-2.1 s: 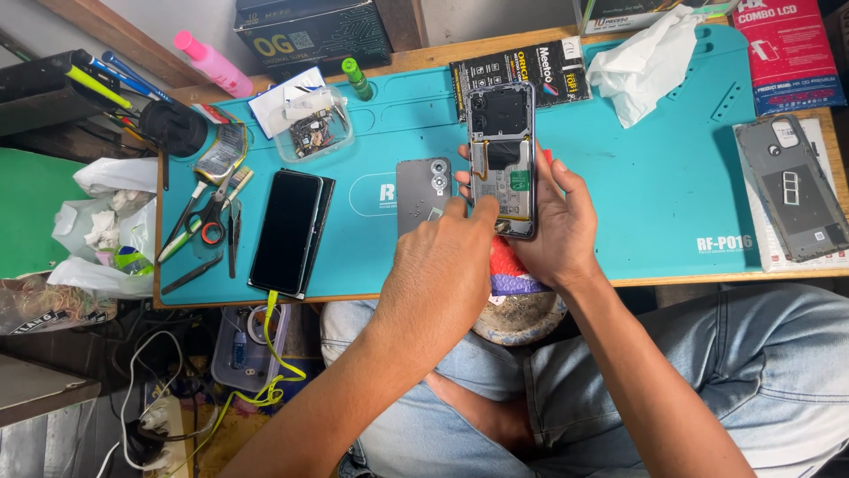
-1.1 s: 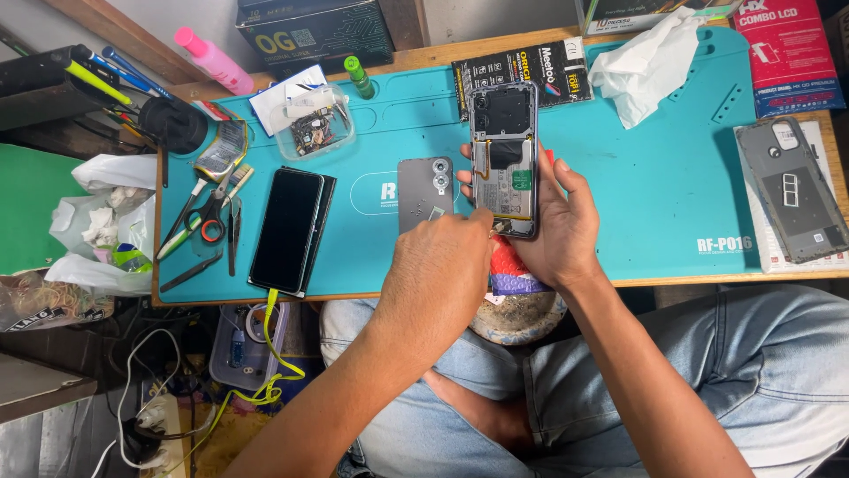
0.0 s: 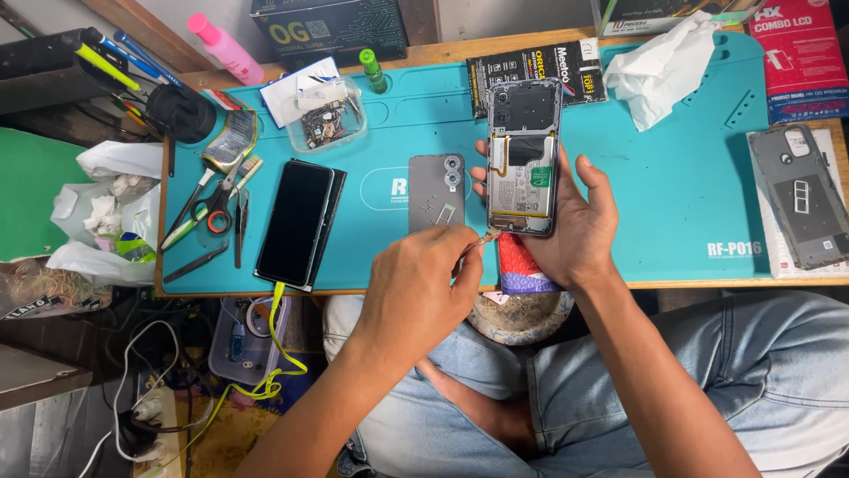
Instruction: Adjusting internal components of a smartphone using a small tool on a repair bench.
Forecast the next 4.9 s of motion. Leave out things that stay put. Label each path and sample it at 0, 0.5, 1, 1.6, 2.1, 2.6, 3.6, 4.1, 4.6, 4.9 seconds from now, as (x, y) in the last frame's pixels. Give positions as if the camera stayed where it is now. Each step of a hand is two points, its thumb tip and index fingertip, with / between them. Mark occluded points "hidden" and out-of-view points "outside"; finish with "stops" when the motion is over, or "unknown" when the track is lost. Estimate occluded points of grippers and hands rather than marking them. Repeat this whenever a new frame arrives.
small metal precision screwdriver: (470, 248) (476, 247) hidden hidden hidden (426, 237) (455, 243) (475, 232) stops
left hand: (465, 249)/(471, 259) (471, 249)/(475, 258) (491, 249)/(479, 245) (481, 255)/(482, 226) (489, 253)/(479, 244) (420, 248)/(427, 206) (458, 242)/(457, 253) (472, 243)/(459, 256) (475, 241)/(457, 242) (477, 246)/(461, 224)

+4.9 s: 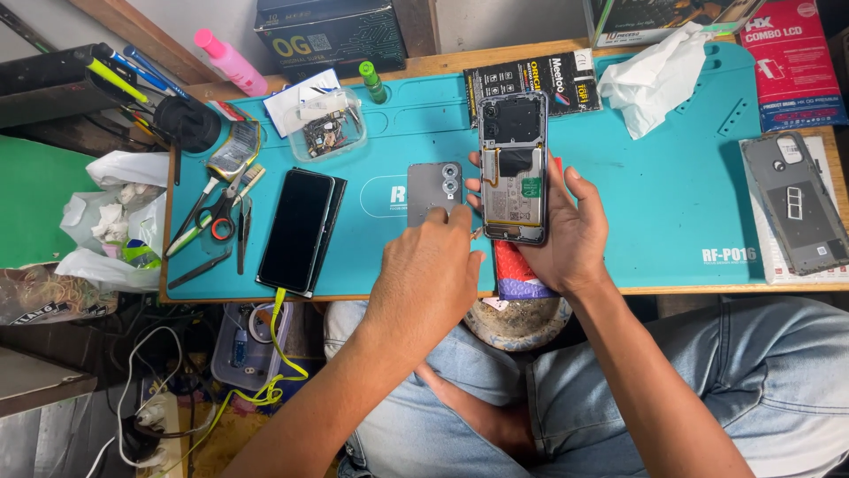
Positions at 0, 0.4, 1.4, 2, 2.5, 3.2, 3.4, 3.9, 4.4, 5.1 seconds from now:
opened smartphone with purple frame: (513, 169) (514, 169) (522, 167) (519, 168) (515, 171) (512, 174) (515, 172) (520, 168) (542, 157) (554, 183)
small metal precision screwdriver: (474, 235) hidden hidden (379, 197) (378, 190) (368, 215) stops
left hand: (475, 251)/(459, 230) (473, 243)/(454, 246) (436, 242)/(430, 205) (375, 220)/(380, 185) (377, 203)/(376, 175) (476, 206)/(478, 191) (518, 219)/(511, 200) (472, 215)/(478, 199) (490, 253)/(499, 239) (469, 207)/(486, 202)
right hand: (576, 164)/(532, 121) (575, 166)/(531, 123) (585, 156)/(536, 123) (584, 150)/(525, 131) (581, 154)/(517, 142) (567, 149)/(513, 140) (559, 151)/(508, 142) (560, 151)/(514, 141) (585, 148)/(540, 123) (591, 167)/(534, 163)

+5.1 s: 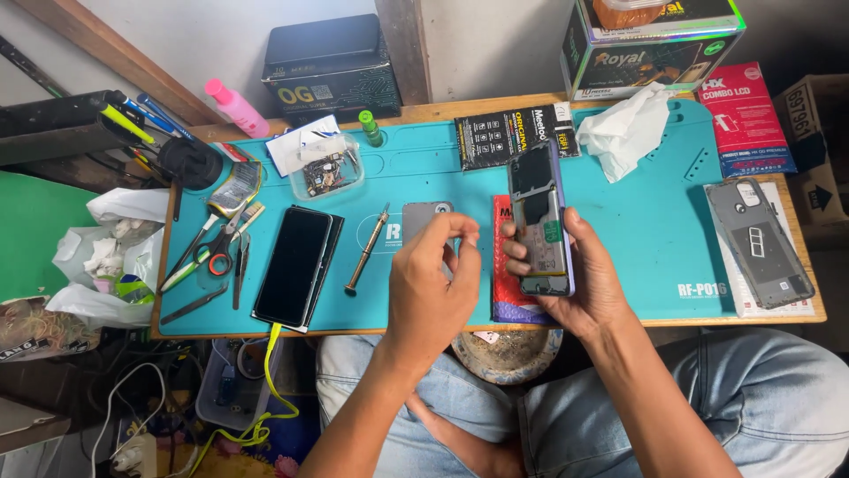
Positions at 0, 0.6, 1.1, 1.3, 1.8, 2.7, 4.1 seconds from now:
opened smartphone with purple frame: (541, 218) (511, 245) (511, 240) (509, 233) (514, 224) (534, 204) (537, 206)
left hand: (464, 240)/(479, 235) (484, 197)/(479, 183) (480, 222)/(479, 196) (480, 232)/(484, 204) (489, 233)/(496, 222) (509, 279)/(520, 266) (524, 279)/(524, 259)
right hand: (573, 203)/(522, 199) (503, 265)/(507, 197) (513, 245)/(511, 191) (508, 243)/(511, 187) (501, 233)/(527, 175) (503, 209)/(549, 165) (530, 191)/(546, 180)

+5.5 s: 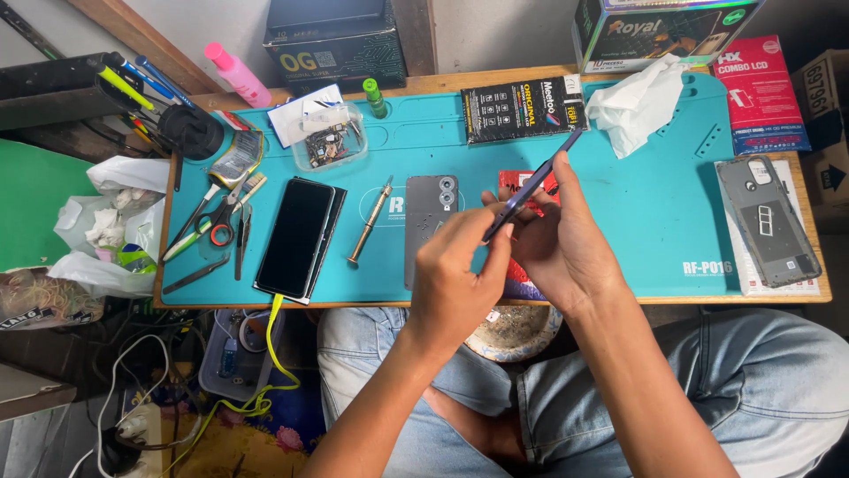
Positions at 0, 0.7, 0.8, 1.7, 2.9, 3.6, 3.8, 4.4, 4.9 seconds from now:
opened smartphone with purple frame: (531, 186) (528, 217) (530, 219) (534, 216) (552, 191) (567, 183) stops
left hand: (508, 223)/(510, 208) (484, 197)/(499, 200) (476, 210)/(496, 201) (477, 217)/(495, 194) (526, 224)/(528, 199) (528, 259)/(540, 252) (527, 258)/(537, 254) (528, 260)/(540, 256) (532, 256)/(537, 245)
right hand: (566, 152)/(531, 189) (518, 189)/(507, 184) (526, 188)/(516, 187) (527, 185)/(518, 181) (528, 160)/(564, 134) (562, 142)/(599, 124) (566, 139)/(592, 125) (571, 143)/(588, 136) (579, 133)/(592, 132)

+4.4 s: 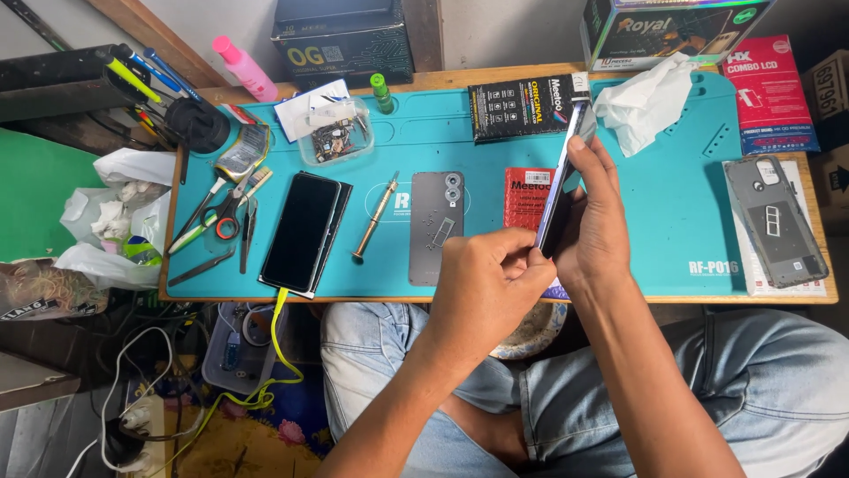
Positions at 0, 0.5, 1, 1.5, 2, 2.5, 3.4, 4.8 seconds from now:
opened smartphone with purple frame: (564, 182) (567, 178) (573, 178) (575, 175) (584, 177) (588, 180) (567, 184) (545, 193)
left hand: (532, 257)/(544, 253) (536, 253)/(542, 242) (545, 246)/(557, 235) (544, 248)/(563, 245) (531, 253)/(542, 233) (532, 250)/(538, 232) (537, 228)/(539, 210) (532, 223)/(555, 217)
right hand: (577, 140)/(593, 133) (586, 130)/(598, 129) (602, 129)/(560, 151) (637, 123)/(516, 105) (634, 130)/(534, 102) (646, 132)/(537, 100) (591, 139)/(557, 116) (589, 160)/(500, 179)

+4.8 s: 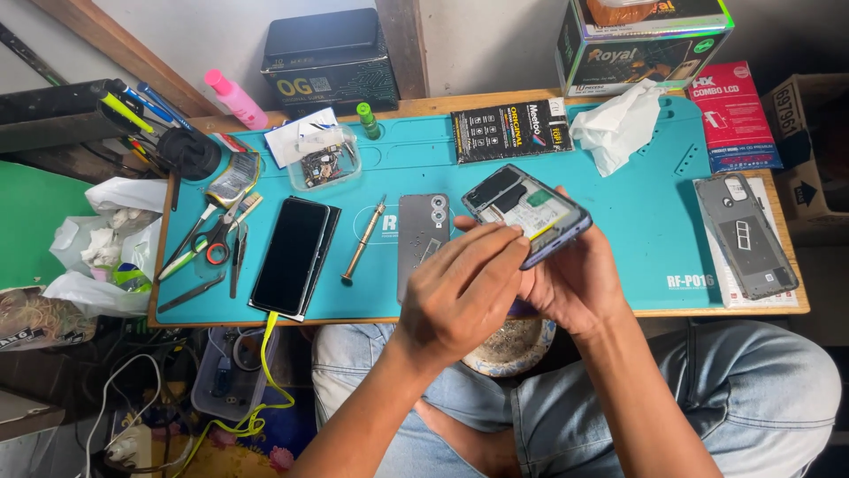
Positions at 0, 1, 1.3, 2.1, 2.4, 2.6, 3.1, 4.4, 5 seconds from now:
opened smartphone with purple frame: (525, 215) (527, 197) (530, 173) (533, 168) (533, 172) (535, 170) (538, 168) (506, 206) (500, 208)
left hand: (512, 244)/(532, 239) (518, 260)/(520, 231) (532, 195)/(537, 142) (537, 187)/(552, 129) (536, 183)/(547, 131) (543, 178)/(555, 127) (541, 179)/(542, 155) (548, 146)/(537, 146) (545, 143)/(531, 145)
right hand: (567, 183)/(486, 201) (531, 226)/(551, 155) (504, 233)/(547, 143) (497, 236)/(542, 147) (496, 237)/(539, 149) (499, 233)/(543, 148) (501, 227)/(551, 144) (485, 239)/(537, 154) (482, 247)/(526, 166)

